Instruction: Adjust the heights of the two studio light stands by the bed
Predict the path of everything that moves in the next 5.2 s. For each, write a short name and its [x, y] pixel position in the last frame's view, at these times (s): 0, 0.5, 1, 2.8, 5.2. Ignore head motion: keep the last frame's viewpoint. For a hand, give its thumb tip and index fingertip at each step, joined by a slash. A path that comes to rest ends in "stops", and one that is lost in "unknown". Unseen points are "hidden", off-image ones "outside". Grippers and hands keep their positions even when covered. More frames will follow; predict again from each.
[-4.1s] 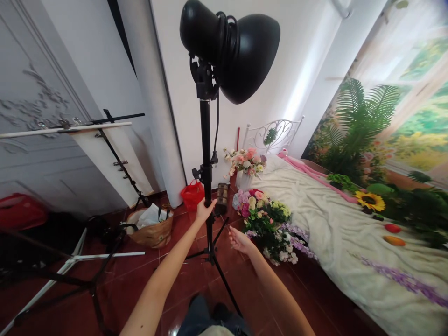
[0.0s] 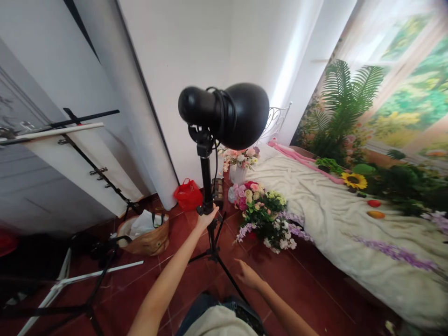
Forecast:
black dome lamp on tripod stand: [206, 182] [208, 193] [208, 193] [208, 193] [221, 233]
left hand: [218, 207]/[215, 209] [218, 214]/[215, 217] [218, 217]/[216, 217] unknown
right hand: [239, 277]/[232, 260] [231, 258]/[228, 247] [224, 219]/[219, 214] [222, 218]/[219, 217] outside

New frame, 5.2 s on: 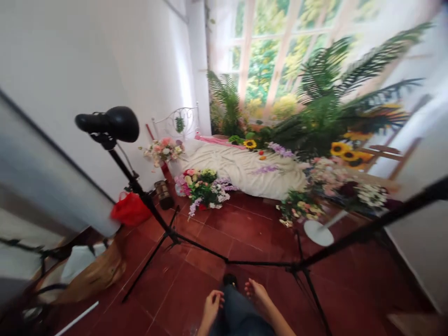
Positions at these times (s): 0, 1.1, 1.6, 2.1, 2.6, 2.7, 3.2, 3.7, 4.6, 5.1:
ZHEYU studio light on black tripod stand: [385, 221] outside [446, 160] [429, 176] [414, 190] [410, 197] [408, 199] [397, 203] stops
left hand: [221, 291]/[223, 296] outside/[436, 208] outside unknown
right hand: [248, 276]/[247, 284] [428, 247]/[426, 247] [425, 238]/[433, 253] [427, 244]/[430, 243] [421, 263]/[423, 262] [424, 264]/[427, 264] [417, 258]/[421, 259] [425, 243]/[431, 242] [418, 234]/[403, 245] [415, 235]/[404, 243]

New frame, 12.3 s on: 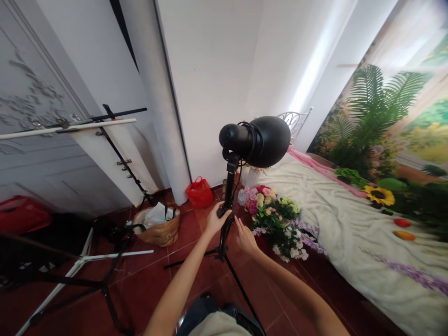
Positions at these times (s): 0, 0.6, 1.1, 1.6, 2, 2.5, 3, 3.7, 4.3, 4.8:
black dome lamp on tripod stand: [230, 188] [229, 188] [232, 171] [234, 159] [234, 163] [232, 164] [231, 164] stops
left hand: [230, 211]/[226, 204] [231, 217]/[229, 212] [232, 214]/[231, 214] stops
right hand: [240, 237]/[234, 221] [219, 214]/[224, 200] [220, 194]/[223, 195] [220, 182]/[223, 183] [220, 188]/[223, 184] [235, 212]/[233, 210] [233, 210]/[233, 213] [233, 209]/[233, 212] [239, 215]/[234, 211] [236, 211]/[232, 214]

